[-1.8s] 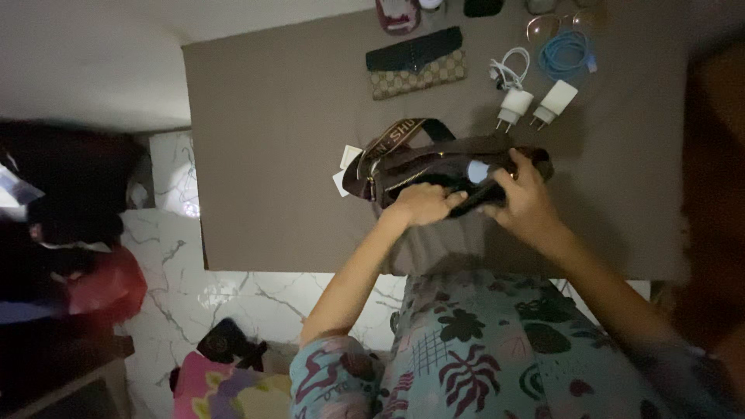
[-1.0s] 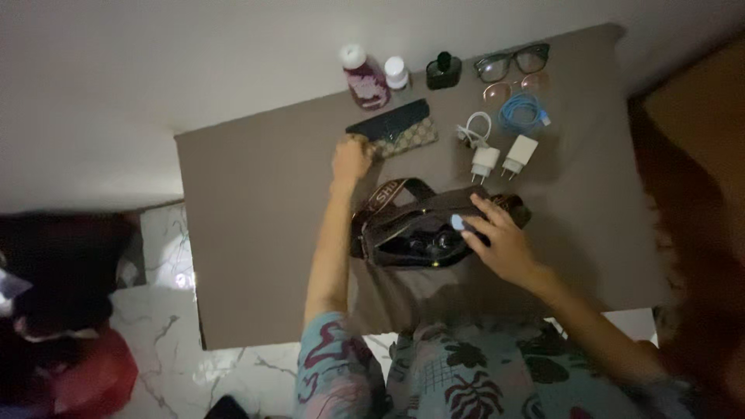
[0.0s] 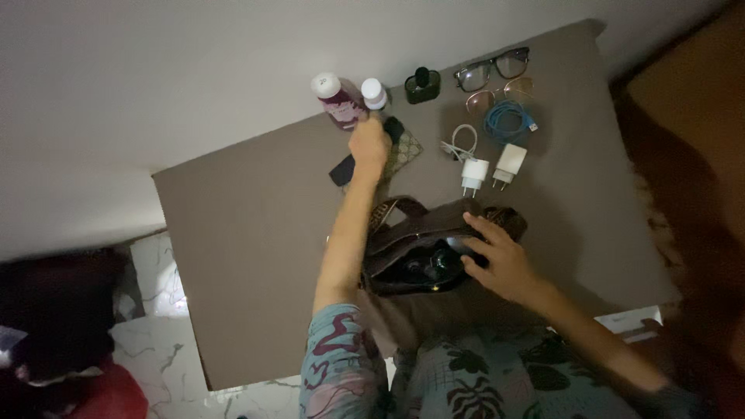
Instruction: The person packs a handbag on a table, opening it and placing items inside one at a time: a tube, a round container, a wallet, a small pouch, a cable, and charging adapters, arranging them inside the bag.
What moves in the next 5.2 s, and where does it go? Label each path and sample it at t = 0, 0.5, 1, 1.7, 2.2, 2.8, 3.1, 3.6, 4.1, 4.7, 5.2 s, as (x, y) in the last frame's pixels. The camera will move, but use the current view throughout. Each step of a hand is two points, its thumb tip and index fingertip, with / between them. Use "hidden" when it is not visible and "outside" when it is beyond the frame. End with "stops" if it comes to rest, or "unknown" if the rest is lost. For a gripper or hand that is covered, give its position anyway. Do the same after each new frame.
dark brown handbag with lettered strap: (435, 250) (433, 251) (432, 250) (432, 233) (432, 240) stops
purple bottle with white cap: (340, 101) (340, 101) (341, 105) (390, 279) (434, 262) (433, 246) (432, 241) (430, 234) (431, 235) (430, 242) (425, 245)
left hand: (384, 131)/(377, 110) (358, 86)/(347, 69) (344, 105)/(315, 81) (379, 302)/(335, 271) (424, 267)/(422, 242) (418, 244)/(419, 235) (417, 244)/(416, 239) (411, 241)/(410, 239) (418, 223)/(419, 226) (426, 243)/(423, 237) (423, 260)/(423, 254)
right hand: (464, 262)/(463, 241) (464, 264)/(459, 243) (465, 262)/(460, 240) (463, 253)/(457, 228) stops

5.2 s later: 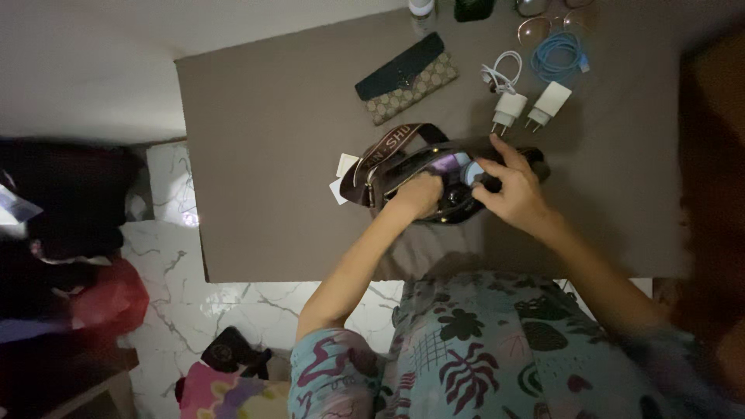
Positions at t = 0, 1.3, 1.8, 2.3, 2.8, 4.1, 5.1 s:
small clear bottle with white cap: (423, 9) (400, 16) (456, 185) (434, 179) (431, 175) (422, 188) (422, 188)
left hand: (433, 200)/(434, 195) (412, 20)/(389, 2) (457, 202)/(454, 165) (427, 187)/(428, 185) (419, 182)/(418, 182) (450, 212)/(451, 205) (450, 41)/(442, 11)
right hand: (476, 192)/(477, 162) (475, 203)/(475, 179) (475, 193)/(475, 164) (477, 196)/(475, 167) (479, 196)/(477, 167) (472, 197)/(470, 166) (475, 202)/(466, 179)

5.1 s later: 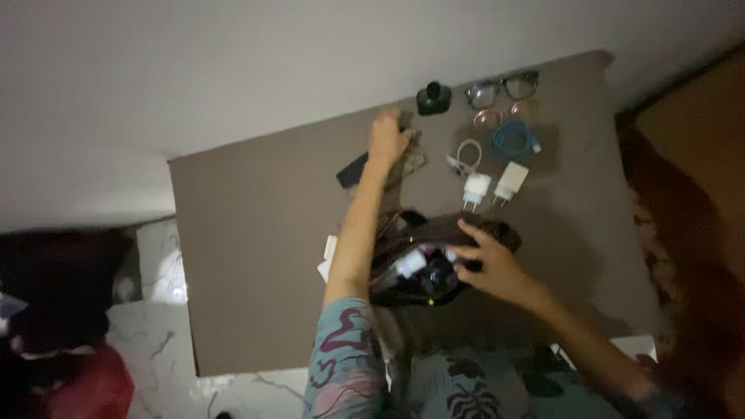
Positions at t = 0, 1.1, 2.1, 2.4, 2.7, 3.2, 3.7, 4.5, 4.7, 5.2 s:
dark green perfume bottle: (433, 99) (410, 267) (345, 289) (344, 275) (392, 278) (320, 217) (308, 195) stops
left hand: (416, 128)/(406, 105) (413, 280)/(398, 255) (350, 302)/(329, 292) (353, 290)/(330, 280) (391, 296)/(370, 276) (325, 229)/(307, 222) (316, 196)/(294, 195) (319, 200)/(289, 188) (357, 172)/(346, 159) (380, 175)/(364, 150)
right hand: (458, 272)/(447, 249) (461, 259)/(452, 235) (473, 269)/(477, 254) (483, 289)/(476, 274) (480, 283)/(476, 275) (465, 289)/(461, 277) (465, 291)/(466, 270) stops

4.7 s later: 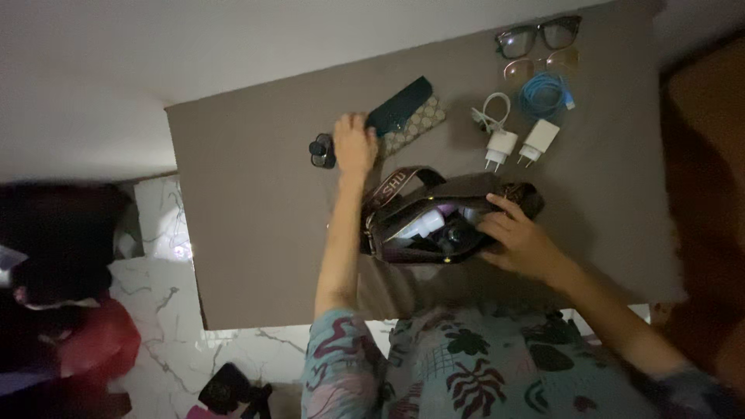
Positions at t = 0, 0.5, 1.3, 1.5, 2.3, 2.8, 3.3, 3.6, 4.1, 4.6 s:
patterned wallet with dark flap: (400, 119) (405, 117) (385, 174) (455, 226) (444, 228) (448, 222) (456, 227) stops
left hand: (371, 127)/(359, 113) (394, 132)/(379, 103) (356, 205)/(336, 194) (424, 242)/(405, 227) (416, 229)/(421, 204) (407, 231)/(420, 203) (441, 230)/(450, 204) (435, 228)/(451, 204) (444, 221)/(444, 221) (437, 231)/(456, 203)
right hand: (482, 256)/(479, 229) (482, 258)/(479, 233) (480, 253)/(479, 225) (480, 251)/(480, 223) (479, 248)/(479, 223) (514, 212)/(511, 202) (499, 223)/(501, 204) (501, 213)/(502, 204) (504, 206)/(503, 205) (501, 204)/(500, 201)

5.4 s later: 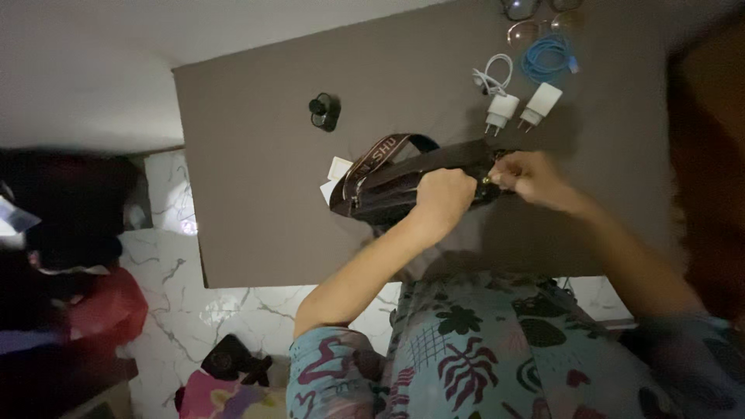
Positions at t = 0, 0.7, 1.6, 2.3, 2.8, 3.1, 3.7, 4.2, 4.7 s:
patterned wallet with dark flap: (417, 193) (414, 191) (437, 194) (296, 159) (420, 188) (408, 201) (407, 218) (402, 224) (382, 217)
left hand: (460, 191)/(458, 195) (462, 192)/(461, 186) (428, 200)/(438, 181) (308, 184)/(276, 157) (385, 206)/(397, 182) (412, 222)/(418, 194) (418, 215)/(415, 201) (412, 217)/(413, 198) (423, 180)/(406, 172)
right hand: (493, 177)/(497, 176) (495, 175)/(494, 170) (504, 170)/(501, 168) (453, 162)/(451, 139) (431, 156)/(424, 151) stops

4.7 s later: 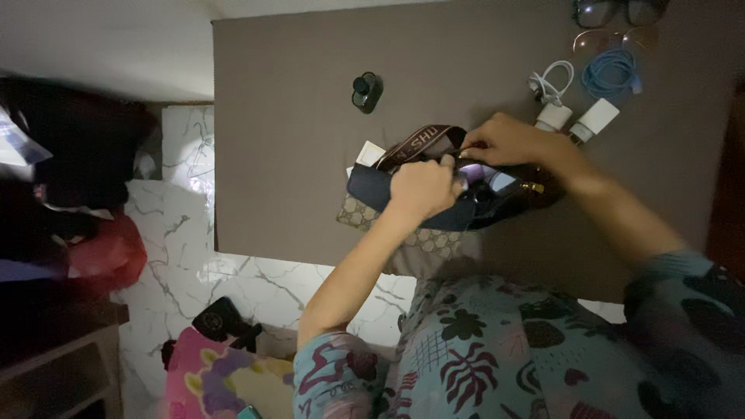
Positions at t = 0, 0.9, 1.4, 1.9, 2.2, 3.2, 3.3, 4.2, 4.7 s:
patterned wallet with dark flap: (410, 209) (412, 214) (413, 219) (380, 172) (431, 148) (467, 163) (464, 164) (456, 159) (418, 168)
left hand: (458, 178)/(442, 167) (451, 204)/(449, 203) (441, 187)/(432, 186) (349, 131)/(354, 158) (433, 160)/(406, 157) (449, 179)/(457, 155) (445, 181)/(457, 157) (443, 173)/(436, 156) (427, 176)/(414, 169)
right hand: (468, 156)/(465, 151) (465, 137)/(462, 129) (479, 152)/(470, 133) (489, 171)/(486, 158) (493, 192)/(483, 171) (505, 181)/(491, 172) (505, 178)/(489, 169) stops

